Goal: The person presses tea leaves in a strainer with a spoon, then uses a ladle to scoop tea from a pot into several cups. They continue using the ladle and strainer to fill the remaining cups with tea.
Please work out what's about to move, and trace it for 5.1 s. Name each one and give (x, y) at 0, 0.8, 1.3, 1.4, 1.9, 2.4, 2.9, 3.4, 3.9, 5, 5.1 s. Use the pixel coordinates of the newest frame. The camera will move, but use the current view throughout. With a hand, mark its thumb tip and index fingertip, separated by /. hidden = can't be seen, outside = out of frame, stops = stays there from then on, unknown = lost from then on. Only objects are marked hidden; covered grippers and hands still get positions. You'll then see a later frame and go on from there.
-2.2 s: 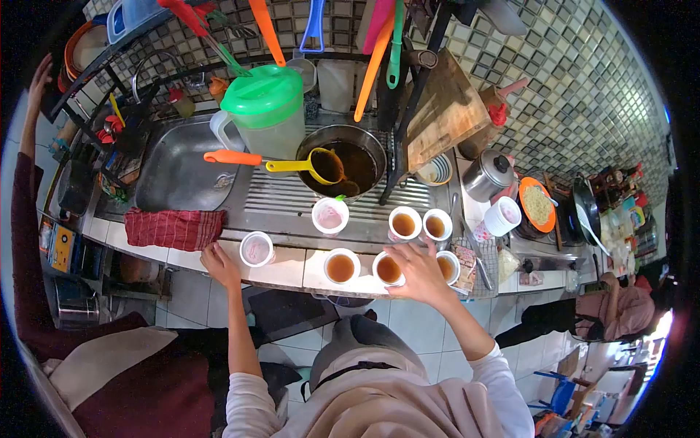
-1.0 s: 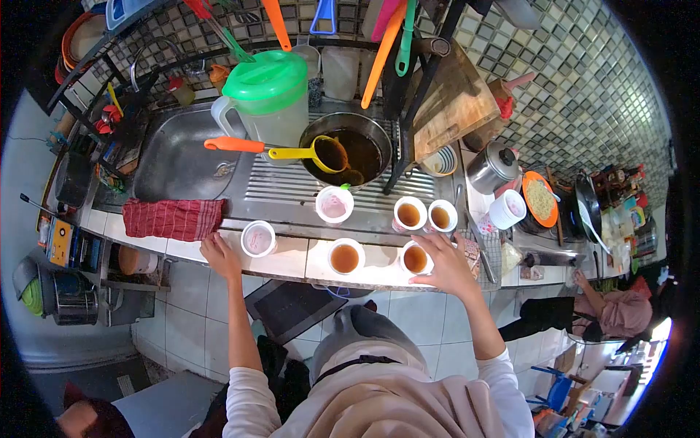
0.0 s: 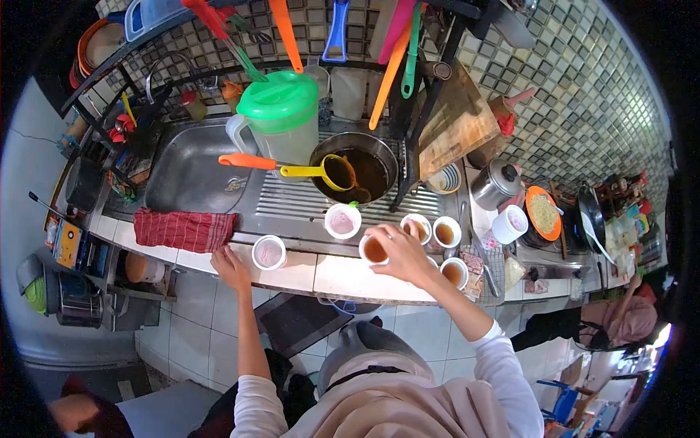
white cup of tea: (376, 250) (384, 226) stops
left hand: (227, 248)/(227, 248) (226, 249)/(226, 247) (227, 248)/(228, 248) (228, 248)/(228, 248) (227, 249)/(228, 249) (228, 248)/(229, 249) (231, 247)/(232, 248) (246, 250)/(242, 245) (245, 248)/(242, 244) (311, 177)/(304, 164) (312, 178)/(305, 166)
right hand: (374, 270)/(370, 234) (379, 242)/(380, 216) (380, 243)/(383, 212) (381, 243)/(384, 214) (386, 250)/(390, 218) (372, 325)/(384, 333) (360, 296)/(369, 306) (358, 276)/(359, 276) (358, 273)/(362, 272) (341, 204)/(349, 198) (343, 200)/(350, 196)

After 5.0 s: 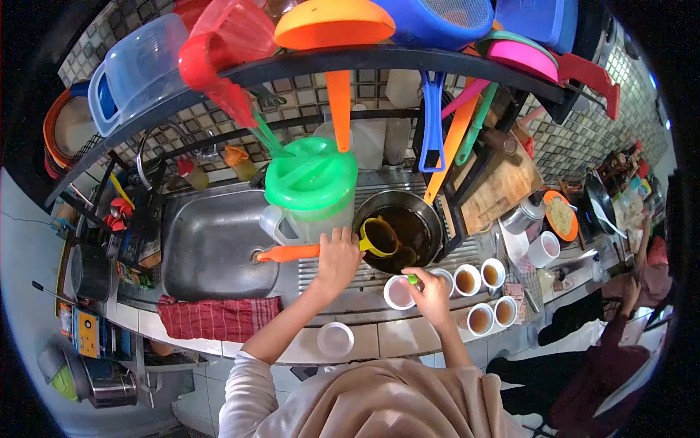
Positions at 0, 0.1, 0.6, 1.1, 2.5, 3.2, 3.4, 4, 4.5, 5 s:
yellow tea strainer: (376, 238) (376, 237) (378, 239) (385, 237) (382, 239) (391, 231) (392, 227) (382, 235) (389, 236) (389, 236)
small green ladle: (411, 275) (414, 273) (415, 247) (422, 252) (397, 246) (409, 249) (413, 249) (401, 233) (405, 236) (397, 241)
left hand: (362, 255)/(351, 242) (362, 255)/(352, 243) (367, 257)/(352, 248) (362, 258)/(354, 250) (368, 255)/(354, 261) (370, 253)/(354, 254) (367, 256)/(350, 251) (357, 261)/(350, 258) (366, 256)/(357, 255) (367, 256)/(356, 257)
right hand: (404, 281)/(409, 272) (405, 277)/(409, 271) (426, 276)/(422, 268) (433, 289)/(427, 280) (412, 275)/(404, 266) (419, 274)/(412, 266) stops

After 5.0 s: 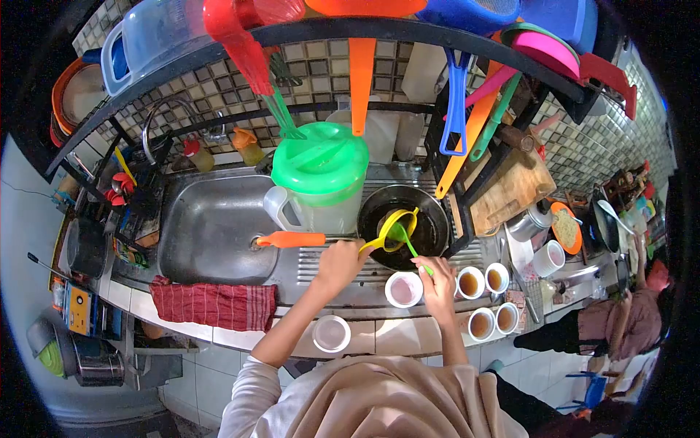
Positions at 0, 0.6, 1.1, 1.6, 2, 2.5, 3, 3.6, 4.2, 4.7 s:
yellow tea strainer: (395, 231) (399, 225) (396, 226) (400, 227) (397, 230) (396, 229) (397, 226) (396, 225) (390, 221) (378, 222)
small green ladle: (404, 237) (419, 239) (413, 232) (406, 244) (420, 254) (410, 259) (411, 245) (424, 241) (423, 239) (424, 230)
left hand: (371, 249)/(360, 249) (369, 255)/(357, 252) (365, 255)/(356, 253) (367, 256)/(356, 250) (366, 257)/(354, 247) (373, 258)/(358, 261) (376, 252)/(362, 259) (372, 256)/(356, 262) (360, 257)/(348, 261) (345, 259)/(341, 267)
right hand: (424, 268)/(419, 260) (429, 269)/(425, 259) (433, 267)/(428, 259) (447, 269)/(439, 264) (433, 272)/(428, 266) (440, 266)/(437, 262) (445, 270)/(441, 264) (442, 270)/(438, 263) (440, 271)/(435, 262) (449, 273)/(443, 265)

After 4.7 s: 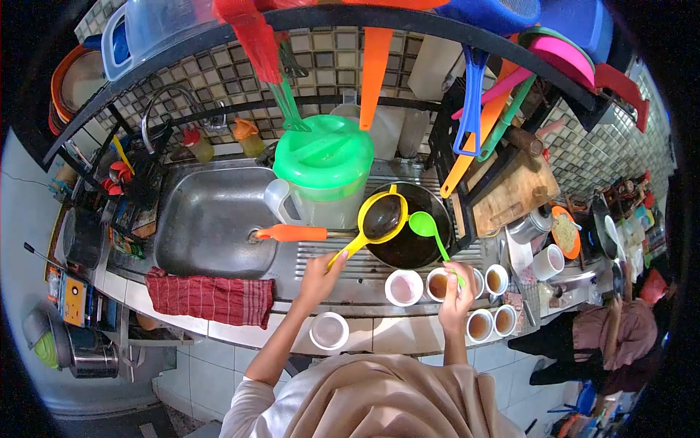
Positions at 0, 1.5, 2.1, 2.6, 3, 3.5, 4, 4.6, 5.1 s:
yellow tea strainer: (381, 219) (396, 227) (398, 227) (401, 232) (402, 232) (366, 241) (326, 327) (320, 342) (323, 340)
small green ladle: (428, 229) (403, 233) (410, 234) (425, 253) (414, 249) (420, 238) (414, 249) (411, 261) (410, 252)
left hand: (345, 255)/(341, 264) (355, 261)/(348, 269) (359, 262)/(347, 267) (362, 264)/(349, 257) (366, 262)/(353, 261) (338, 303)/(347, 300) (315, 381)/(321, 372) (309, 379)/(323, 373) (321, 377)/(329, 381)
right hand: (451, 273)/(446, 265) (436, 281)/(431, 274) (447, 277)/(439, 270) (444, 274)/(438, 266) (438, 268)/(433, 262) (441, 278)/(436, 269) (433, 290)/(430, 280) (432, 289)/(427, 278) (415, 262)/(415, 255)

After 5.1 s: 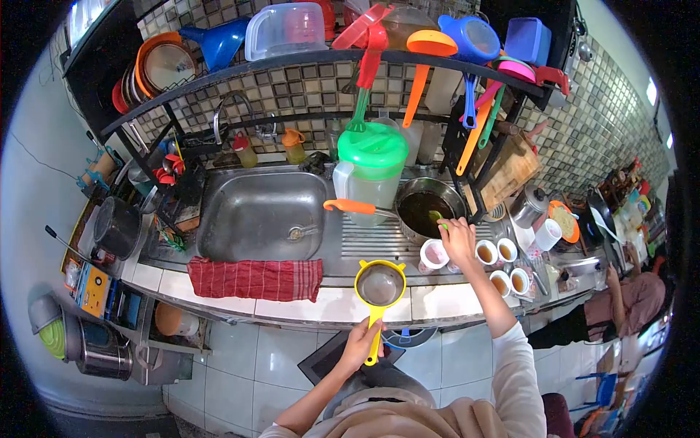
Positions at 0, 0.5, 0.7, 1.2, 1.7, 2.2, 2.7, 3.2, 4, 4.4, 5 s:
small green ladle: (439, 220) (427, 224) (423, 220) (431, 206) (423, 213) (419, 214) (420, 217) (417, 220) (422, 217) (418, 219) (422, 214)
right hand: (443, 227)/(442, 223) (437, 216)/(433, 218) (444, 210)/(440, 209) (438, 210)/(435, 205) (441, 202)/(436, 204) (450, 199)/(443, 202) (448, 202)/(441, 203) (451, 201)/(443, 203) (447, 205)/(441, 206) (454, 201)/(446, 204) (461, 199)/(453, 201)

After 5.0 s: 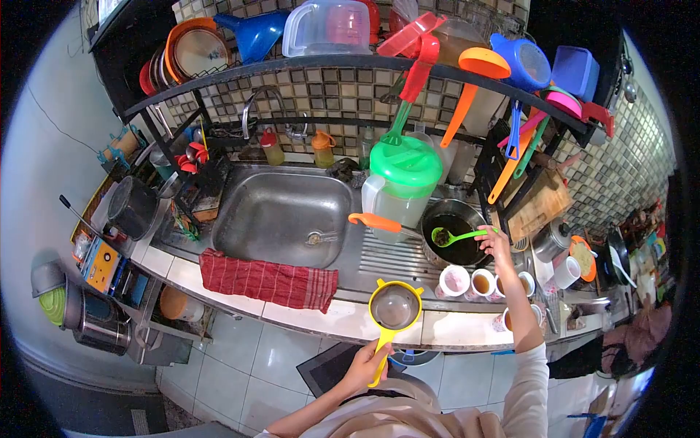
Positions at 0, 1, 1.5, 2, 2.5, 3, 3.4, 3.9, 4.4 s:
small green ladle: (447, 238) (412, 285) (400, 299) (401, 307) (419, 291) (464, 239) (456, 248) (446, 243) (459, 234)
right hand: (489, 227)/(479, 229) (480, 258)/(465, 262) (429, 345)/(423, 334) (431, 361)/(419, 353) (473, 322)/(464, 314) (481, 248)/(478, 242) (467, 247)/(464, 244) (485, 238)/(476, 235) (478, 238)/(475, 234)

